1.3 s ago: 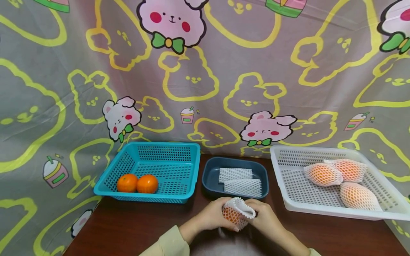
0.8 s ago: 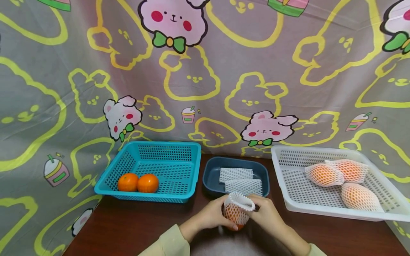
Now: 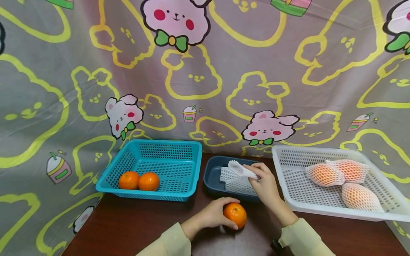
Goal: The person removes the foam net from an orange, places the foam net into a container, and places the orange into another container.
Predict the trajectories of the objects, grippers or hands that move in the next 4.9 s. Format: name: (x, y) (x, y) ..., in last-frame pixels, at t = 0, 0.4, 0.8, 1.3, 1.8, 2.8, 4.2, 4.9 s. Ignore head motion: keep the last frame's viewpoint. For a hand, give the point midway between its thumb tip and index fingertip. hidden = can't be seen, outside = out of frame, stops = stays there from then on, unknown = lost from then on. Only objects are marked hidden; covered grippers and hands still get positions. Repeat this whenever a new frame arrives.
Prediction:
orange: (234, 215) (234, 216) (234, 217) (234, 216) (235, 216) (227, 212) (189, 178) (176, 177)
white foam net: (242, 171) (238, 168) (235, 167) (231, 175) (234, 176) (238, 174) stops
left hand: (239, 215) (239, 215) (239, 215) (239, 215) (239, 215) (231, 209) (187, 173) (177, 173)
right hand: (247, 171) (243, 167) (242, 169) (235, 177) (236, 181) (241, 177) (196, 179) (194, 179)

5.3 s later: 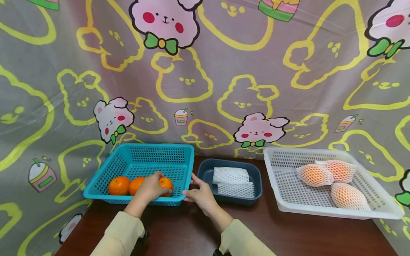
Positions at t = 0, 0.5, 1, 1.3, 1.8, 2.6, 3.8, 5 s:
white foam net: (350, 198) (350, 198) (350, 198) (350, 198) (350, 198) (350, 198) (350, 198) (341, 191)
left hand: (166, 185) (167, 188) (167, 187) (168, 185) (171, 180) (189, 174) (221, 180) (260, 191)
right hand: (186, 182) (186, 182) (186, 183) (187, 183) (193, 184) (220, 175) (287, 172) (341, 187)

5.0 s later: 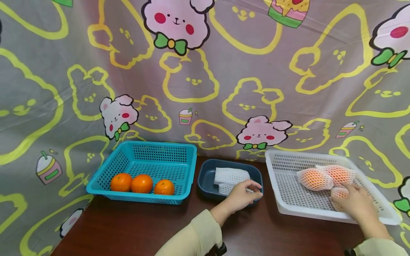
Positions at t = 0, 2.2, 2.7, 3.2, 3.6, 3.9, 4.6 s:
orange: (343, 196) hidden hidden (328, 190) (314, 188) (306, 187) (288, 185)
white foam net: (341, 195) hidden hidden (326, 189) (312, 187) (304, 185) (286, 184)
left hand: (262, 192) (278, 189) (277, 189) (278, 190) (278, 191) (277, 191) (270, 195)

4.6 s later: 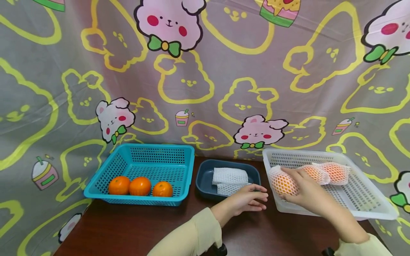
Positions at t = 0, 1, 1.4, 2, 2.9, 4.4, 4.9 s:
orange: (284, 183) (249, 202) (241, 209) (235, 222) (238, 224) (236, 226) (235, 229)
white foam net: (283, 182) (248, 200) (240, 206) (235, 220) (238, 224) (236, 223) (235, 225)
left hand: (267, 194) (240, 203) (234, 204) (231, 214) (237, 217) (235, 212) (237, 218)
right hand: (280, 183) (247, 202) (240, 208) (239, 208) (242, 213) (240, 213) (238, 216)

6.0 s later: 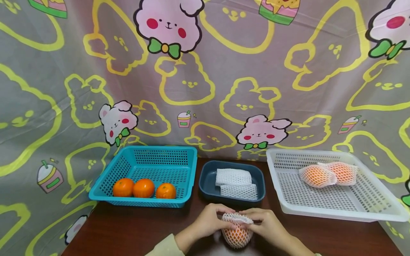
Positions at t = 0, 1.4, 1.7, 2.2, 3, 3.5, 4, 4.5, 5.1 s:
orange: (236, 233) (234, 228) (234, 228) (233, 227) (229, 226) (228, 224) stops
white foam net: (237, 229) (235, 224) (235, 225) (234, 221) (232, 221) (234, 216) (231, 215) (232, 205) (240, 172)
left hand: (237, 222) (233, 218) (230, 218) (233, 214) (228, 217) (231, 220) (229, 226) stops
right hand: (240, 223) (238, 222) (239, 221) (236, 220) (238, 227) (238, 220) (233, 217) (235, 205) (243, 177)

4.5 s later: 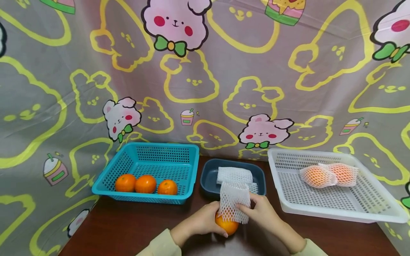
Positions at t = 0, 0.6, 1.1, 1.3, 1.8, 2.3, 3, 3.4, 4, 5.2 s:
orange: (227, 223) (227, 221) (227, 221) (227, 221) (227, 221) (227, 222) (227, 222) (225, 215) (209, 196) (180, 168)
white foam net: (234, 203) (242, 171) (236, 171) (232, 175) (232, 180) stops
left hand: (229, 222) (231, 221) (230, 221) (231, 221) (231, 221) (230, 221) (231, 220) (229, 213) (212, 193) (180, 164)
right hand: (236, 202) (245, 175) (242, 173) (236, 180) (232, 188) (233, 191) (236, 187) (233, 184) (223, 182) (191, 184)

